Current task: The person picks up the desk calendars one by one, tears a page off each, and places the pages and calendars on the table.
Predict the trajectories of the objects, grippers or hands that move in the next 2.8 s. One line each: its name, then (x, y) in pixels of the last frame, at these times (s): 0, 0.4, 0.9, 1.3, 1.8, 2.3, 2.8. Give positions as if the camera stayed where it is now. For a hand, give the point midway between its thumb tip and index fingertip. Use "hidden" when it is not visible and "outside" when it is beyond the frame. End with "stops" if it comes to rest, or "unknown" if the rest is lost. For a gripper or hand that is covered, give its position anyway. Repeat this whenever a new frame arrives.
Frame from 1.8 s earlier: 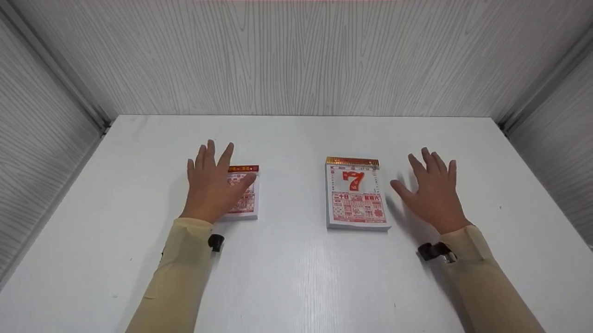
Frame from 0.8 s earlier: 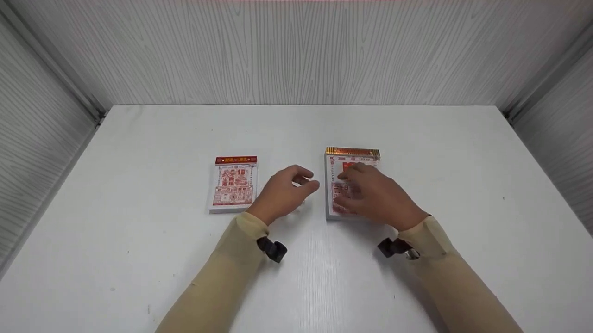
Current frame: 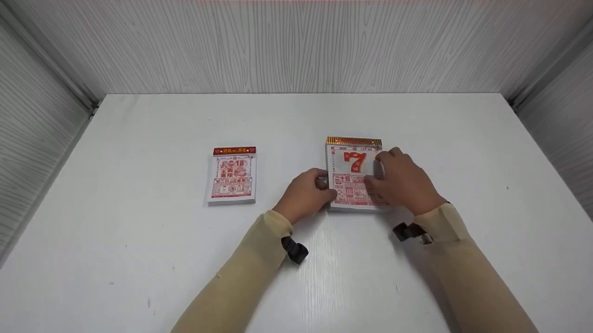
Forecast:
large tear-off calendar with gold binding: (356, 174) (361, 173) (367, 172) (367, 172) (367, 170) (363, 163) (358, 153)
calendar page with red 7: (356, 176) (361, 175) (367, 174) (368, 174) (368, 173) (364, 166) (359, 157)
left hand: (329, 179) (337, 180) (345, 183) (347, 190) (346, 193) (347, 190) (345, 177)
right hand: (366, 167) (379, 174) (387, 177) (385, 177) (385, 166) (381, 152) (380, 139)

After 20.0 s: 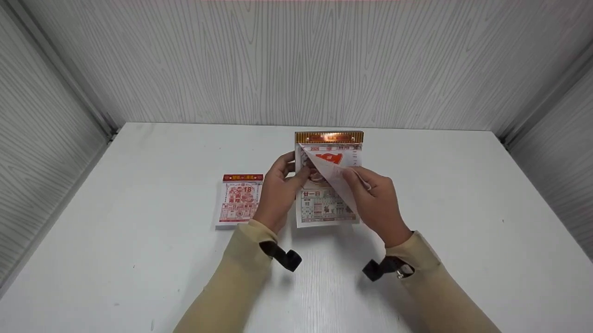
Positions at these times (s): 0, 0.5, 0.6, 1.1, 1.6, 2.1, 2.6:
right hand: (336, 169) (345, 163) (346, 162) (351, 157) (341, 163) (352, 163) (329, 180)

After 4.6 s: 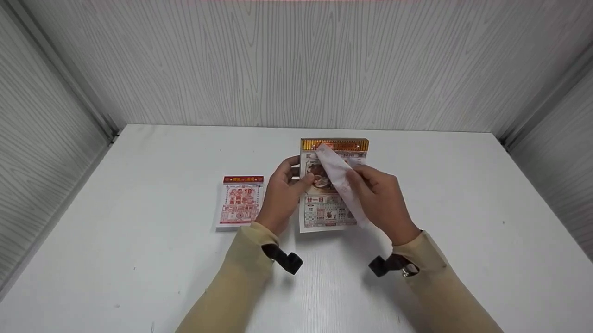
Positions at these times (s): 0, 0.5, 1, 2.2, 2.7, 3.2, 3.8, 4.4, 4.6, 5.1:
calendar page with red 7: (344, 180) (344, 181) (346, 180) (348, 178) (350, 177) (352, 176) (357, 175) (352, 178) stops
right hand: (341, 168) (343, 168) (343, 168) (348, 163) (352, 161) (357, 158) (364, 156) (349, 162) stops

